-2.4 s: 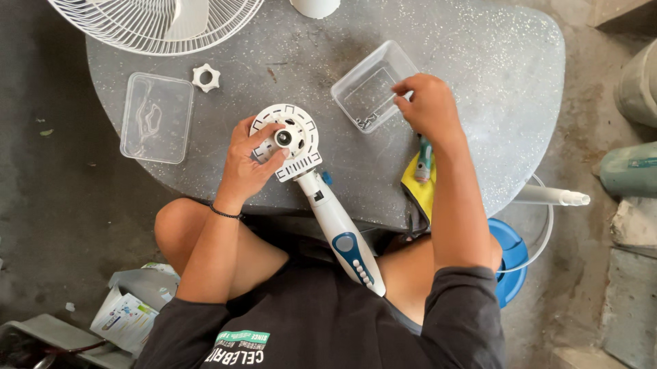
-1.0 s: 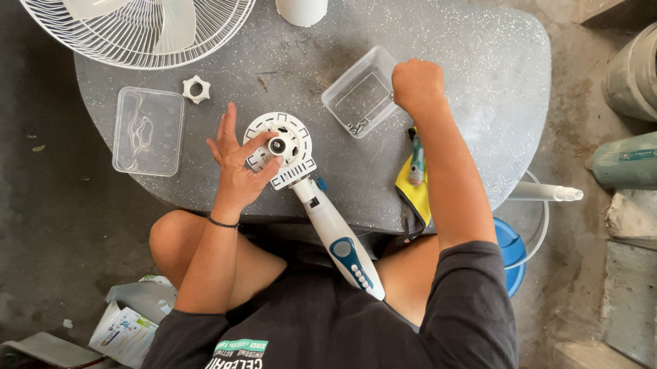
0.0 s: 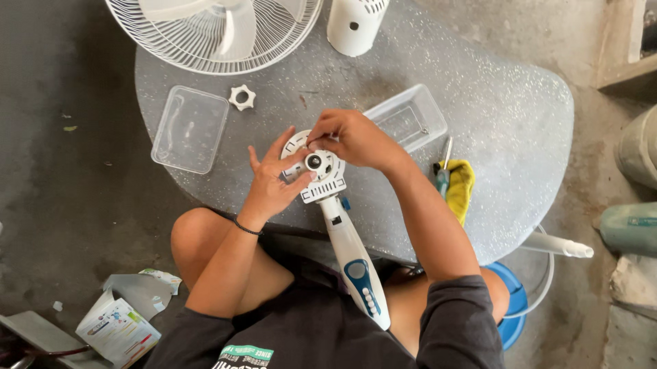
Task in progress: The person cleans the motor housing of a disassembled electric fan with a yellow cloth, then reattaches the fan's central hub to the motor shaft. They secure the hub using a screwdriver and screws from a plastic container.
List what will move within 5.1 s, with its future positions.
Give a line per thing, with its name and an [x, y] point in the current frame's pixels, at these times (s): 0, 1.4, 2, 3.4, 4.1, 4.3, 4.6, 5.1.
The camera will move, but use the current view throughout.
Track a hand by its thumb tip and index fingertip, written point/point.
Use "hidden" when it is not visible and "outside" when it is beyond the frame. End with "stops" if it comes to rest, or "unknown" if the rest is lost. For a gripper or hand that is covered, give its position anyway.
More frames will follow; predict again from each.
green and grey screwdriver: [443, 176] [443, 176] [443, 176] [443, 176] [443, 176] [443, 176] [468, 188] [465, 201]
left hand: [314, 177]/[311, 154] [315, 175]/[296, 133] stops
right hand: [314, 147]/[308, 143] [311, 145]/[310, 141] [312, 143]/[322, 138] [310, 142]/[313, 137] [427, 158]/[432, 152] [430, 199]/[456, 190] [457, 195]/[471, 192] [487, 207]/[494, 191]

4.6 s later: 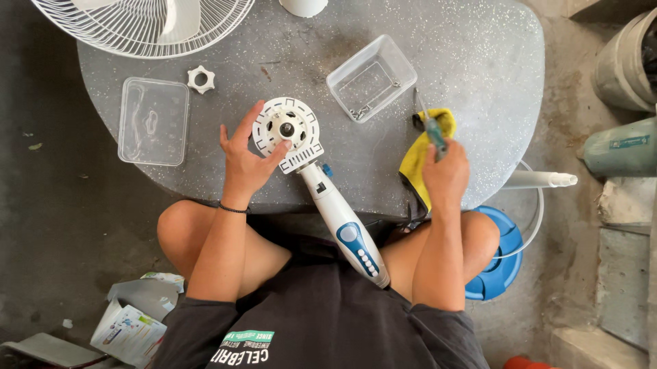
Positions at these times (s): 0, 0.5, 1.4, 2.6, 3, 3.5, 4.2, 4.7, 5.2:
green and grey screwdriver: [432, 127] [371, 133] [92, 155] [218, 114] [228, 102] [241, 91] [242, 91] [241, 101] [240, 112]
right hand: [432, 146]/[445, 141] [459, 150]/[464, 133] [319, 139]/[321, 117] [248, 116]/[236, 97] [251, 111]/[236, 81] [247, 96]/[237, 66] [261, 98]/[242, 70] [245, 103]/[241, 81] [255, 101]/[261, 72]

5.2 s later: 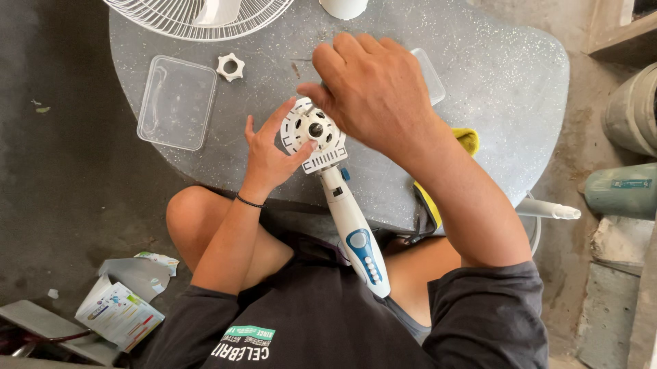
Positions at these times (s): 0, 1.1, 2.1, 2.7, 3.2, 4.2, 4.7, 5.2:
green and grey screwdriver: [313, 105] [323, 83] [320, 93] [328, 90] [315, 106] [321, 99] [326, 105] [465, 64]
right hand: [310, 94]/[324, 66] [310, 94]/[328, 65] [316, 98]/[308, 75] [316, 103]/[318, 69] [309, 85]/[329, 70] [322, 110]/[318, 83] [318, 115]/[325, 85] [473, 73]/[502, 61]

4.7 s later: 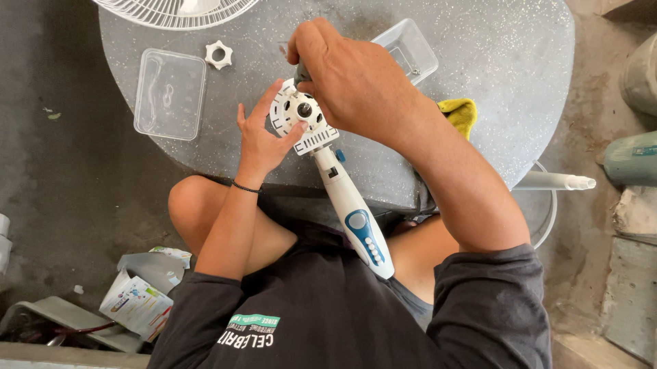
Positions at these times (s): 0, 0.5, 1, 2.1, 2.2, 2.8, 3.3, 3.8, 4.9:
white fan motor housing with control column: [324, 160] [322, 162] [326, 165] [333, 160] [333, 161] [333, 160] [332, 160] [324, 164] [349, 168]
green and grey screwdriver: [302, 75] [450, 20] [464, 70] [458, 73] [456, 74] [468, 71] [456, 76] [451, 82] [457, 93]
small metal screw: hidden hidden hidden [401, 68] [403, 70] [413, 61] [401, 61] [387, 62] [398, 63]
left hand: [305, 128]/[280, 81] [301, 125]/[269, 81] [287, 128]/[258, 84] [335, 139]/[313, 125] [334, 138]/[313, 126] [334, 141]/[306, 121] [325, 138]/[283, 112] [298, 139]/[265, 106] [351, 127]/[356, 125]
right hand: [296, 87]/[297, 53] [459, 29]/[489, 12] [470, 73]/[490, 56] [480, 69]/[497, 62] [477, 70]/[493, 65] [496, 67]/[508, 65] [487, 77]/[493, 75] [495, 84]/[486, 89] [500, 100]/[486, 104]

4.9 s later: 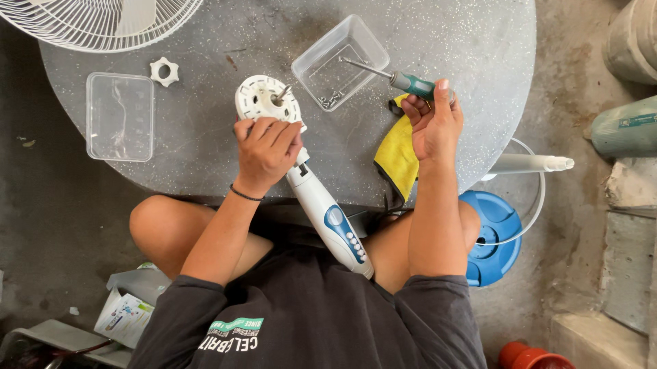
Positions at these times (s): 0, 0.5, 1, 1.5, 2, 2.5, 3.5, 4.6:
white fan motor housing with control column: [300, 170] [285, 176] [284, 175] [286, 174] [286, 174] [285, 173] [288, 175] [282, 174]
green and grey screwdriver: [404, 82] [353, 119] [343, 126] [349, 128] [348, 128] [348, 128] [338, 159] [336, 144]
small metal screw: [341, 59] [289, 132] [277, 144] [280, 145] [280, 143] [280, 142] [281, 149] [272, 140]
left hand: [297, 130]/[299, 127] [291, 151]/[268, 127] [284, 147]/[277, 138] [279, 145]/[279, 135] [277, 142]/[279, 136] [276, 142]/[277, 134] [283, 146]/[281, 139] [269, 153]/[211, 105]
right hand: [446, 83]/[436, 89] [395, 104]/[386, 102] [381, 110]/[373, 108] [386, 113]/[384, 106] [383, 113]/[384, 107] [384, 114]/[385, 108] [361, 174]/[369, 162] [360, 153]/[378, 135]

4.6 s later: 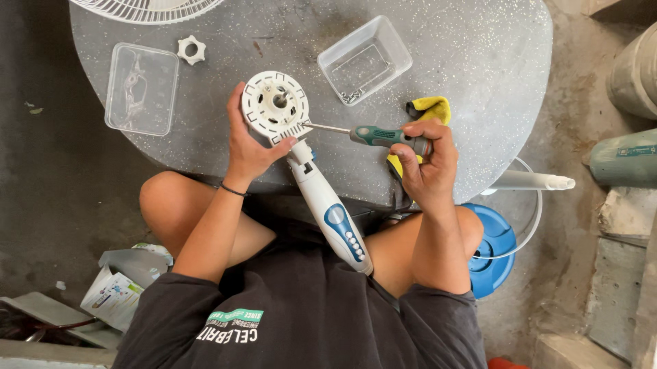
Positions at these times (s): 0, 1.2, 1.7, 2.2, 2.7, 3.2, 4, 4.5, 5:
green and grey screwdriver: [368, 135] [273, 123] [264, 120] [262, 116] [258, 116] hidden hidden hidden hidden
small metal screw: [305, 124] [253, 123] [254, 121] [252, 120] hidden hidden hidden hidden hidden
left hand: [292, 139]/[242, 84] [288, 153]/[236, 96] stops
right hand: [391, 147]/[411, 131] [282, 138]/[277, 112] [271, 130]/[261, 107] [277, 128]/[256, 105] [256, 127]/[253, 103] [251, 125]/[247, 99] [259, 127]/[248, 101] [283, 134]/[261, 104] [277, 132]/[272, 99]

